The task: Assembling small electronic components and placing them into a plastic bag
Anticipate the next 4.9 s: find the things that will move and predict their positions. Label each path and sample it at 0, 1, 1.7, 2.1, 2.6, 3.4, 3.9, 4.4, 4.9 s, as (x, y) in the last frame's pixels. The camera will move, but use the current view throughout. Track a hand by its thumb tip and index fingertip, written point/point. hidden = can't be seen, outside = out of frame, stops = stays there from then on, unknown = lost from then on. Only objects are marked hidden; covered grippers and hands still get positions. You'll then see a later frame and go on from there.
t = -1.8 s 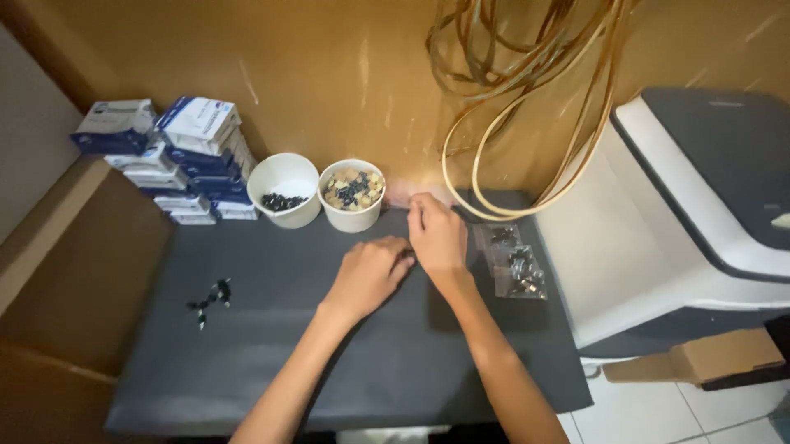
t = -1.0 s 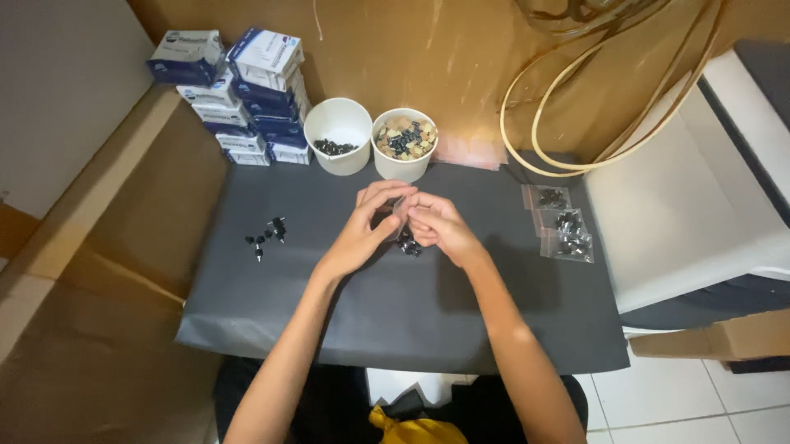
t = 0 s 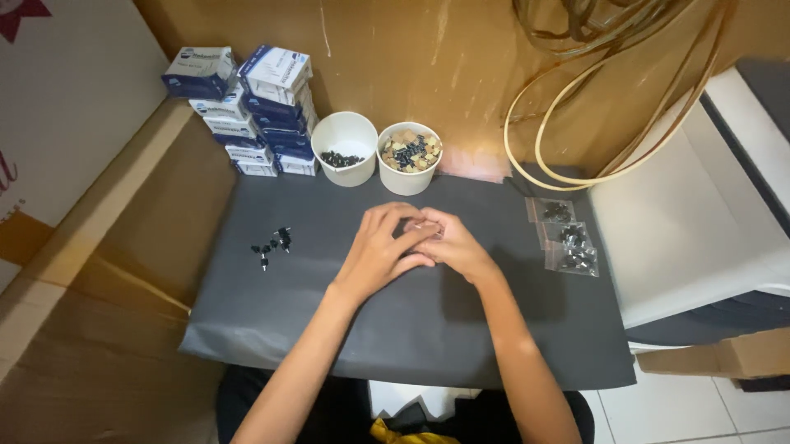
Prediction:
small clear zip bag: (420, 229) (402, 218) (388, 225) (403, 246) (402, 245) (379, 226) (388, 228) (396, 247) (377, 221)
small black component with metal pin: hidden hidden (418, 246) (424, 213) hidden hidden hidden hidden hidden
small black component with metal pin: hidden hidden hidden hidden hidden (408, 250) (415, 224) (412, 225) hidden
left hand: (435, 263)/(434, 231) (412, 232)/(400, 202) (371, 201)/(405, 208) (397, 228)/(426, 241) (393, 224)/(420, 240) (362, 198)/(398, 210) (375, 207)/(408, 217) (393, 225)/(417, 240) (357, 197)/(390, 206)
right hand: (410, 244)/(408, 225) (432, 217)/(426, 219) (424, 250)/(421, 241) (427, 215)/(431, 199) (422, 214)/(417, 210) (416, 256)/(411, 245) (419, 233)/(415, 222) (418, 226)/(416, 220) (412, 245)/(404, 235)

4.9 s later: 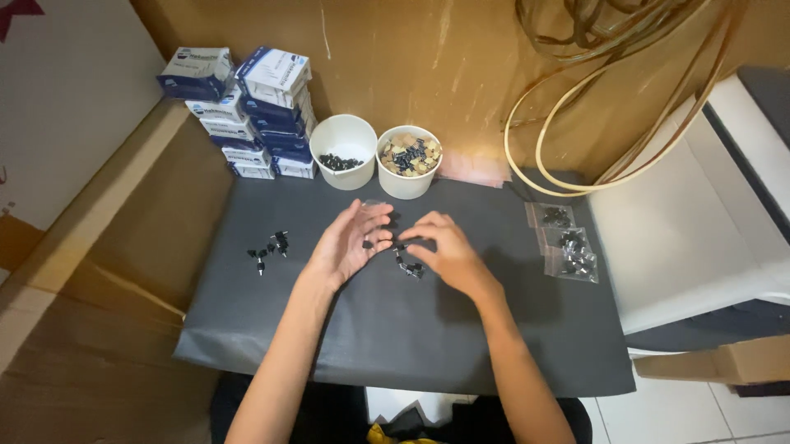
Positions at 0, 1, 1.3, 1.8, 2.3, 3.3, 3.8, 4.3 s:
small clear zip bag: (374, 224) (393, 249) (371, 222) (373, 225) (381, 231) (378, 230) (375, 227) (373, 225)
small black component with metal pin: hidden hidden hidden (397, 242) (420, 214) hidden hidden hidden
left hand: (353, 200)/(387, 209) (393, 226)/(417, 238) (352, 199)/(390, 204) (352, 199)/(394, 206) (363, 205)/(401, 215) (358, 200)/(397, 212) (350, 198)/(393, 204) (349, 198)/(390, 202)
right hand: (409, 249)/(402, 239) (412, 225)/(409, 204) (408, 242)/(407, 235) (396, 246)/(396, 240) (418, 218)/(421, 200) (402, 259)/(402, 251) (410, 244)/(403, 239) (412, 256)/(405, 253)

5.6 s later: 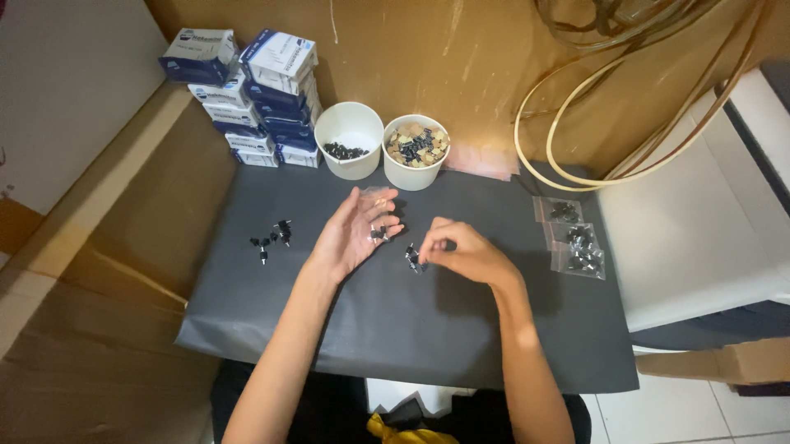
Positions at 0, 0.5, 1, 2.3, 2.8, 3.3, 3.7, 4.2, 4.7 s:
small clear zip bag: (378, 216) (378, 217) (379, 219) (388, 224) (388, 228) (396, 236) (383, 221) stops
small black component with metal pin: hidden hidden (410, 250) (410, 250) (416, 217) hidden hidden hidden hidden
left hand: (354, 188)/(396, 194) (356, 188)/(397, 194) (357, 190)/(398, 196) (377, 199)/(407, 205) (381, 200)/(410, 209) (397, 215)/(419, 224) (366, 193)/(402, 201) (367, 193)/(404, 201) (374, 195)/(405, 202)
right hand: (428, 260)/(423, 264) (415, 256)/(417, 251) (421, 256)/(427, 257) (419, 239)/(417, 233) (420, 222)/(420, 214) (420, 219)/(415, 208) (425, 266)/(423, 259) (412, 278)/(409, 263) (415, 247)/(414, 235)

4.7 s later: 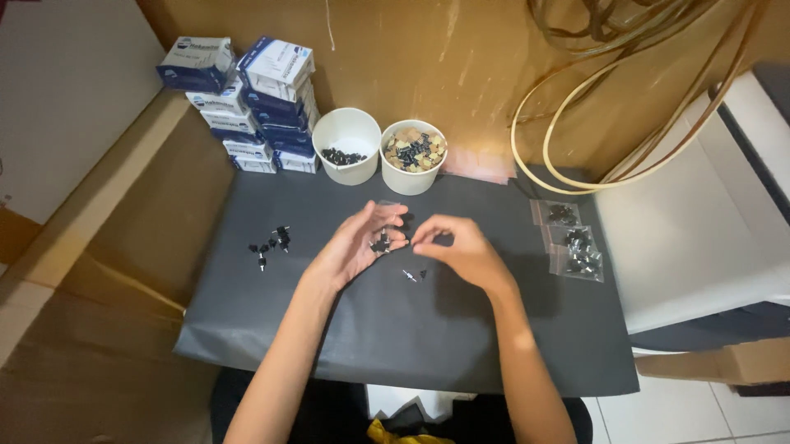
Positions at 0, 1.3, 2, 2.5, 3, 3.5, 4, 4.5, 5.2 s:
small clear zip bag: (383, 229) (394, 244) (385, 237) (382, 230) (383, 231) (390, 242) (394, 244) (392, 242) (376, 223)
small black cap: (422, 274) (422, 274) (422, 274) (422, 274) (418, 232) (423, 218) (411, 228) hidden hidden
left hand: (371, 201)/(402, 207) (394, 220)/(414, 235) (368, 212)/(412, 223) (358, 202)/(403, 210) (367, 204)/(406, 211) (391, 223)/(419, 226) (394, 225)/(419, 227) (388, 217)/(415, 228) (352, 196)/(399, 201)
right hand: (413, 252)/(411, 240) (416, 224)/(414, 225) (428, 219)/(424, 215) (429, 286)/(418, 275) (423, 242)/(419, 232) (430, 218)/(430, 214) (417, 227)/(414, 223) (419, 223)/(414, 222) (409, 262)/(412, 263)

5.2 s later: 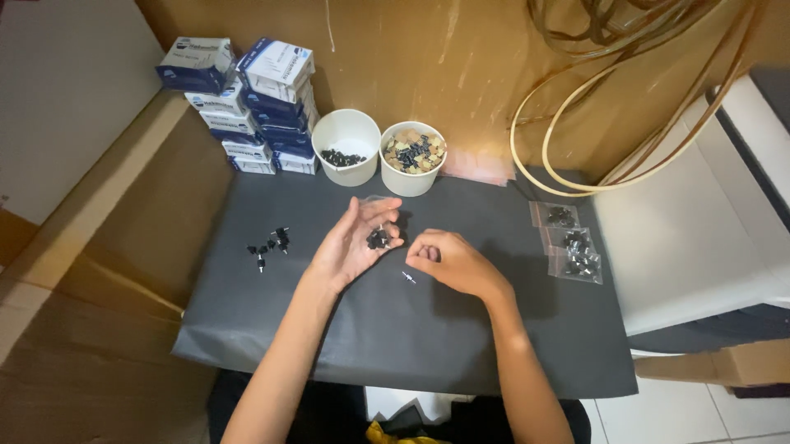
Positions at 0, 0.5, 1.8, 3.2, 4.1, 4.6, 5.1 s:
small clear zip bag: (377, 224) (373, 221) (400, 248) (414, 248) (394, 249) stops
left hand: (352, 197)/(400, 203) (352, 195)/(393, 198) (397, 225)/(423, 231) (387, 217)/(409, 210) (261, 235)/(263, 230) (272, 237)/(267, 238) (273, 231)/(271, 234)
right hand: (409, 263)/(412, 264) (413, 270)/(412, 266) (422, 225)/(416, 218) (431, 227)/(428, 217) (296, 232)/(286, 224) (290, 233)/(283, 226) (288, 226)/(273, 214)

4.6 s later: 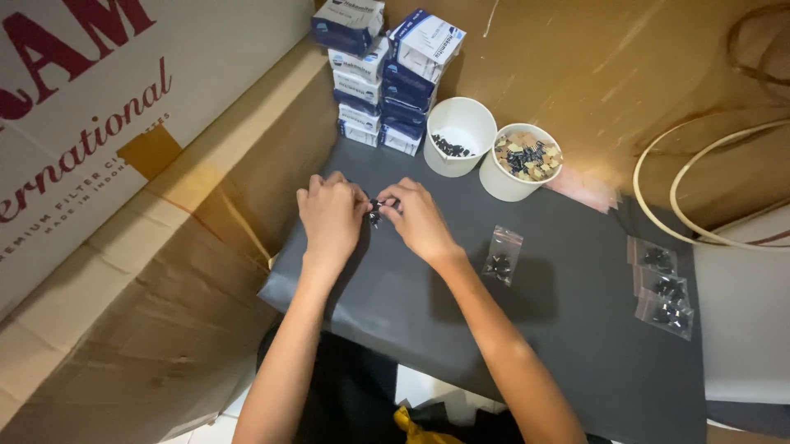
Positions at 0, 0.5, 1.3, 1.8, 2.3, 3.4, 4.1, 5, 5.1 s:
small clear zip bag: (502, 255) (502, 255) (502, 255) (510, 261) (503, 265) (517, 240) (501, 225) (503, 227) (509, 234)
small black component with metal pin: hidden hidden hidden (497, 293) (497, 293) (497, 293) (497, 293) (536, 216) (539, 214)
left hand: (366, 210)/(362, 209) (368, 205)/(366, 207) (475, 281)/(471, 283) (473, 259)/(474, 264) (479, 265)/(483, 259) (526, 207)/(533, 227) (486, 186)/(518, 216) (498, 199)/(521, 220) (507, 206)/(526, 229)
right hand: (384, 210)/(379, 202) (387, 203)/(375, 188) (493, 288)/(492, 292) (524, 260)/(522, 251) (498, 240)/(494, 235) (521, 224)/(520, 216) (498, 305)/(493, 282) (543, 223)/(544, 214) (547, 217)/(545, 209)

